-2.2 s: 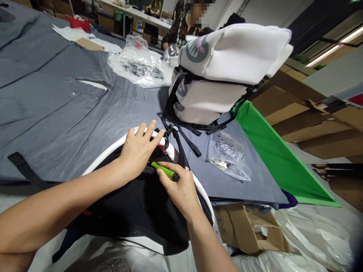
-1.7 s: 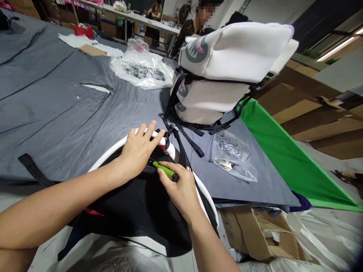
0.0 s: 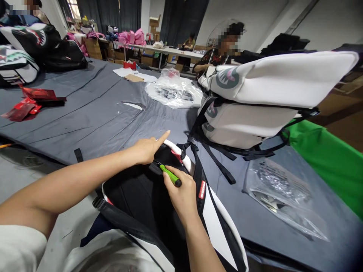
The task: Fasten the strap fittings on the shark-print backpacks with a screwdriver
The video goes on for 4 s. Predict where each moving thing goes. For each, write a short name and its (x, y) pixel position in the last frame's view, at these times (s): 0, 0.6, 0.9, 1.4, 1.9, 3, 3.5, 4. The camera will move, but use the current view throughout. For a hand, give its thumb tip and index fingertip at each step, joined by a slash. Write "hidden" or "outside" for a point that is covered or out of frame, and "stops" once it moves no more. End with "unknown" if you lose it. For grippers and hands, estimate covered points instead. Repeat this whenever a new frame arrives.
black and white backpack with red label: (164, 210) (161, 205) (161, 205) (162, 204) stops

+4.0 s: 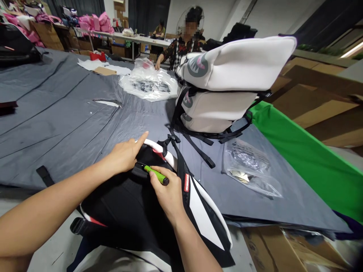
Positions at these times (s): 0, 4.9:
right hand: (150, 172)/(147, 168) (244, 189)/(252, 191)

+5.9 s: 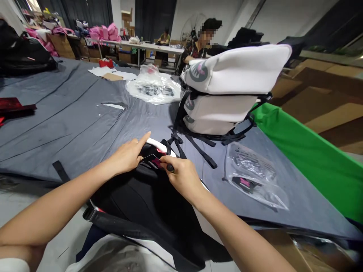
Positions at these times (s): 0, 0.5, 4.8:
black and white backpack with red label: (150, 206) (137, 196) hidden
bunch of red tags: (12, 109) (12, 109) outside
left hand: (140, 157)/(148, 134) (131, 167)/(130, 145) outside
right hand: (165, 165)/(157, 164) (159, 172)/(152, 174) outside

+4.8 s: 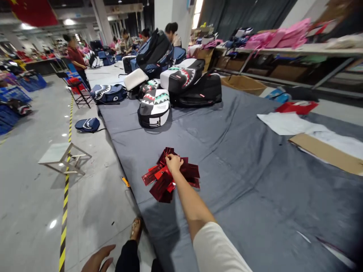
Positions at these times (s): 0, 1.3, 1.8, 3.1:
bunch of red tags: (169, 176) (174, 181) (171, 176) (185, 205)
left hand: (110, 254)/(115, 244) (169, 163)/(169, 164) (167, 161)/(167, 163) (191, 197)/(189, 196)
right hand: (166, 156)/(166, 157) (168, 165)/(167, 167) (167, 165)/(166, 161) (184, 197)/(186, 194)

